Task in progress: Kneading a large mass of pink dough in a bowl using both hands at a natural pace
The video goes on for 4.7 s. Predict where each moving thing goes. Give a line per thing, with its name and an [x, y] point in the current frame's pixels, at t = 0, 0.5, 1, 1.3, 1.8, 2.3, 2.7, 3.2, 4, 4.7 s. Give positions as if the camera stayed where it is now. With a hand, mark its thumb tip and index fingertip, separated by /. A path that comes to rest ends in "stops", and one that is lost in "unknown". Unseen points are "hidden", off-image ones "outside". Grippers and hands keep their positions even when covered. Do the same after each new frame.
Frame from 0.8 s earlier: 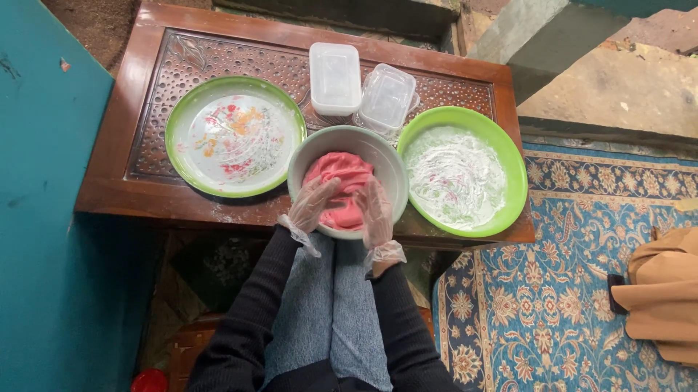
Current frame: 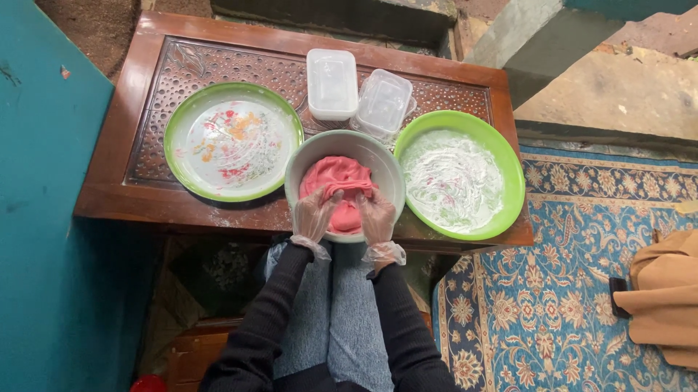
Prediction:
left hand: [340, 192]/[336, 190] [338, 162]/[340, 183] [343, 162]/[332, 185] [335, 173]/[346, 175] [357, 175]/[353, 169] [346, 188]/[343, 197] [349, 192]/[345, 193] [326, 181]/[329, 191] [332, 180]/[326, 196] [350, 196]/[349, 192]
right hand: [355, 189]/[357, 185] [373, 178]/[376, 180] [394, 174]/[394, 173] [394, 171]/[402, 170] [337, 197]/[349, 164] [349, 181]/[347, 178] [357, 184]/[356, 183] [359, 183]/[355, 187] [409, 181]/[400, 184] [342, 201]/[338, 184]

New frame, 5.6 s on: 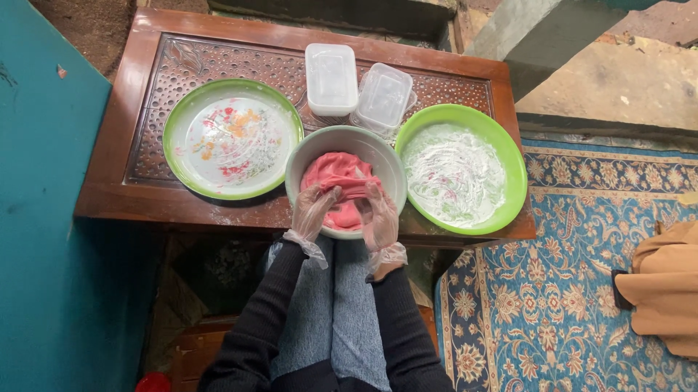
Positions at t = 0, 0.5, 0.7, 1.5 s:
right hand: [370, 184]/[369, 180] [395, 181]/[390, 178] [408, 177]/[399, 173] [358, 184]/[361, 165]

